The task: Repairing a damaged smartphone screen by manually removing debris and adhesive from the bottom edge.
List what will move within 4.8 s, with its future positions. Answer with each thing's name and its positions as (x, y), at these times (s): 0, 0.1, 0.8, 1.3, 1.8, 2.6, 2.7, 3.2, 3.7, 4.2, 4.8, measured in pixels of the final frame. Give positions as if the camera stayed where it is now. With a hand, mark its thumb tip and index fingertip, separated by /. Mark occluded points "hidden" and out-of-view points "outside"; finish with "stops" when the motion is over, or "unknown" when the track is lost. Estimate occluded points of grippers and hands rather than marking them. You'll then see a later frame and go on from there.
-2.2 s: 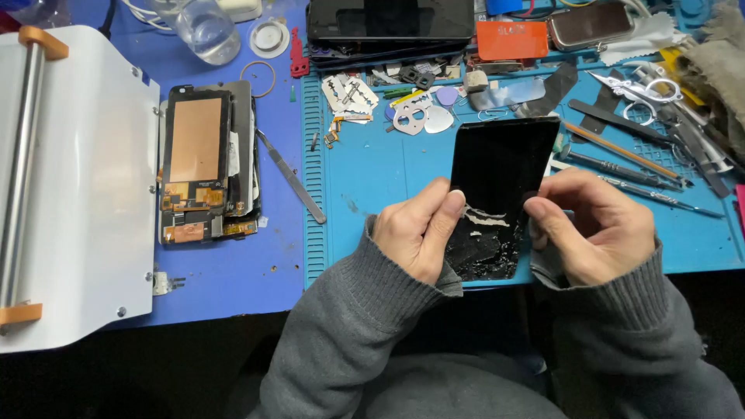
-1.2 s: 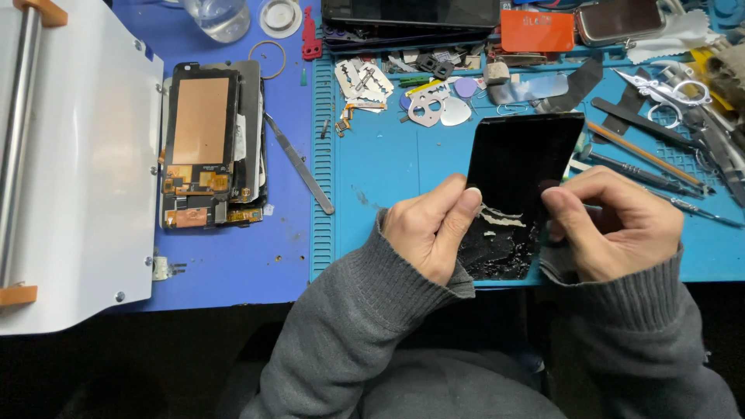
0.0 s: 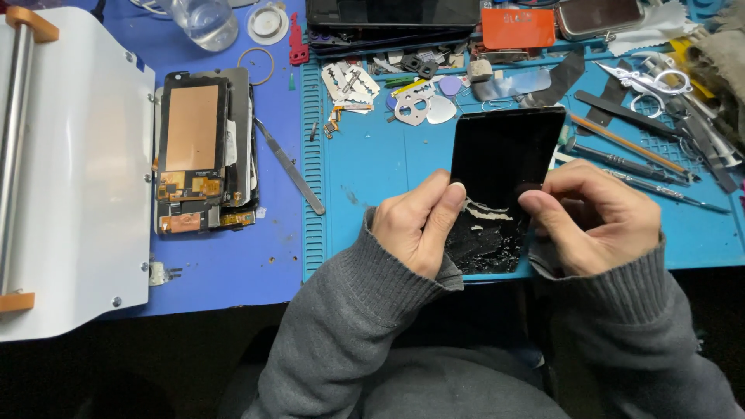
right hand: (525, 192)/(537, 202) (532, 198)/(539, 207) (541, 204)/(540, 198) (528, 203)/(534, 211) (529, 193)/(536, 206) (536, 212)/(535, 206) (542, 212)/(536, 201) (533, 209)/(537, 208) (522, 206)/(530, 212) (527, 210)/(536, 196) (548, 211)/(537, 204)

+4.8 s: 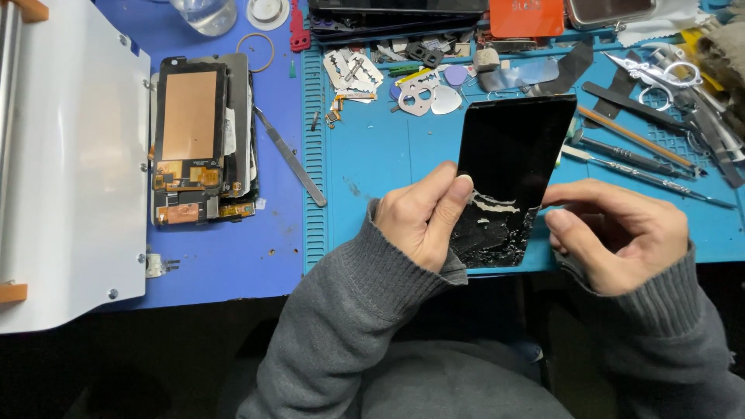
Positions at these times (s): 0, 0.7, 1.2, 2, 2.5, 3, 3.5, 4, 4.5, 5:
right hand: (554, 205)/(543, 197) (533, 205)/(542, 205) (586, 193)/(580, 214) (567, 148)/(562, 139) (588, 147)/(591, 111) (545, 212)/(533, 209) (527, 214)/(532, 187) (519, 202)/(530, 179) (508, 203)/(508, 155) (531, 181)/(520, 150)

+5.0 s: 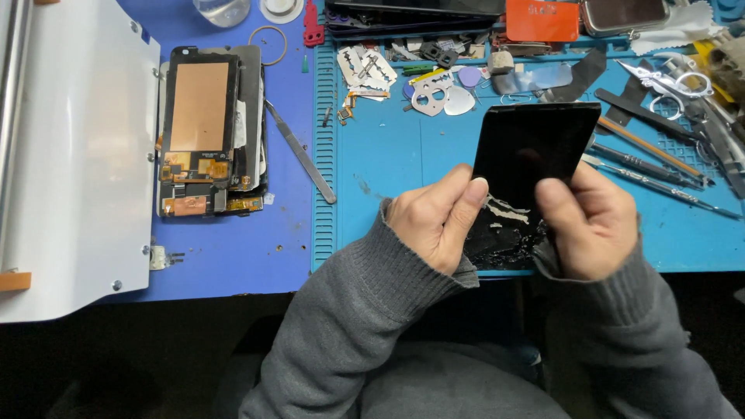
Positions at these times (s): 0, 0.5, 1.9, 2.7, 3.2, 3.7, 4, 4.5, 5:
left hand: (479, 190)/(453, 213) (477, 191)/(457, 212) (483, 184)/(458, 212) (500, 180)/(457, 206) (473, 196)/(487, 178) (468, 193)/(467, 191) (466, 184)/(467, 157) (468, 198)/(467, 192) (467, 189)/(466, 187)
right hand: (544, 185)/(534, 153) (505, 213)/(516, 158) (496, 205)/(513, 163) (497, 203)/(511, 162) (498, 198)/(515, 160) (499, 197)/(517, 150) (504, 196)/(521, 158) (502, 196)/(518, 156) (496, 196)/(513, 154)

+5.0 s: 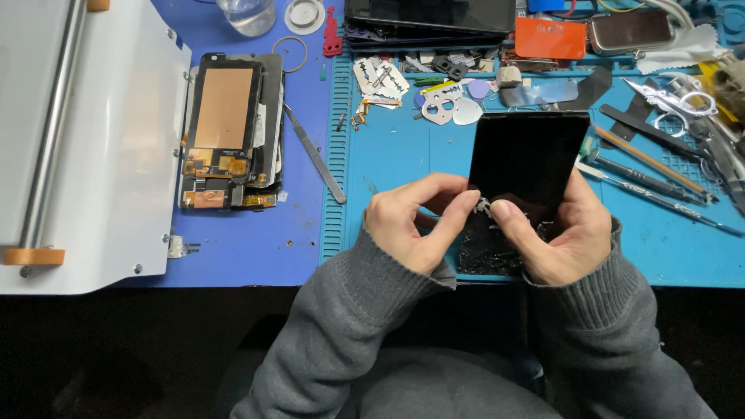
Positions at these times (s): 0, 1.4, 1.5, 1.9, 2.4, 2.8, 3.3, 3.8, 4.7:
left hand: (473, 196)/(471, 195) (483, 205)/(475, 199) (479, 218)/(483, 194) (475, 191)/(477, 202) (468, 204)/(485, 189) (469, 197)/(471, 205) (469, 200)/(464, 213) (476, 198)/(470, 208) (475, 200)/(472, 215)
right hand: (502, 205)/(520, 165) (502, 209)/(516, 171) (504, 206)/(518, 171) (511, 208)/(526, 160) (489, 193)/(527, 138) (509, 217)/(536, 146) (494, 208)/(527, 145) (495, 204)/(534, 152) (502, 222)/(531, 168)

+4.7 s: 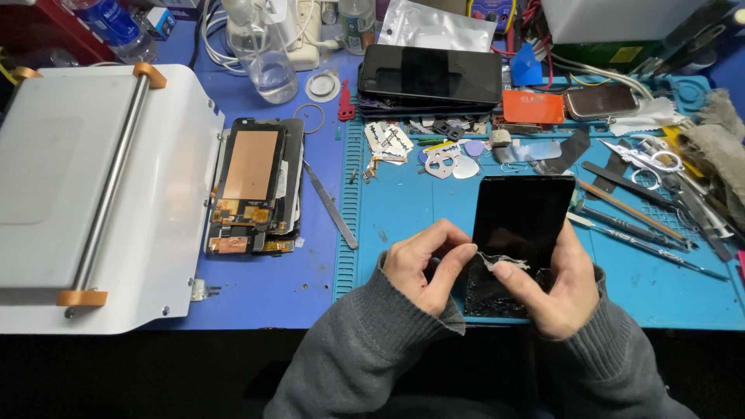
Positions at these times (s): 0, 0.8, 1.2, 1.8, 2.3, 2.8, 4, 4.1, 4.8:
right hand: (498, 263)/(519, 216) (502, 239)/(516, 210) (504, 261)/(517, 208) (507, 260)/(516, 217) (515, 253)/(516, 209) (521, 248)/(516, 225) (528, 278)/(523, 232) (525, 252)/(521, 222) (515, 251)/(517, 227)

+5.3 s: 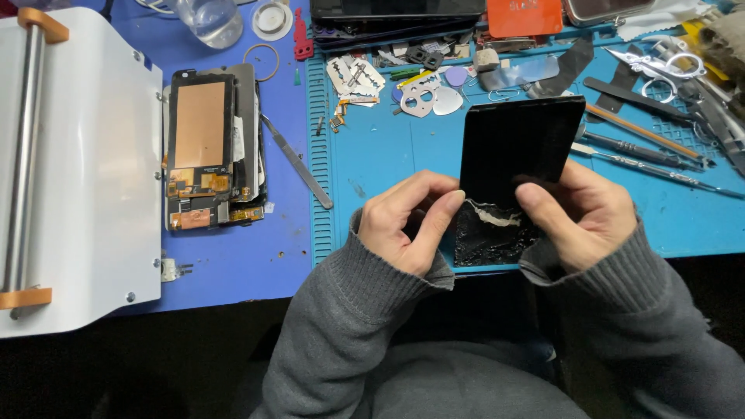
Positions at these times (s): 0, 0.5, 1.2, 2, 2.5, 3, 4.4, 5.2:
right hand: (525, 192)/(518, 165) (517, 218)/(515, 175) (528, 191)/(525, 177) (537, 202)/(544, 201) (539, 187)/(545, 200) (546, 213)/(548, 199) (547, 200)/(549, 203) (494, 196)/(504, 170)

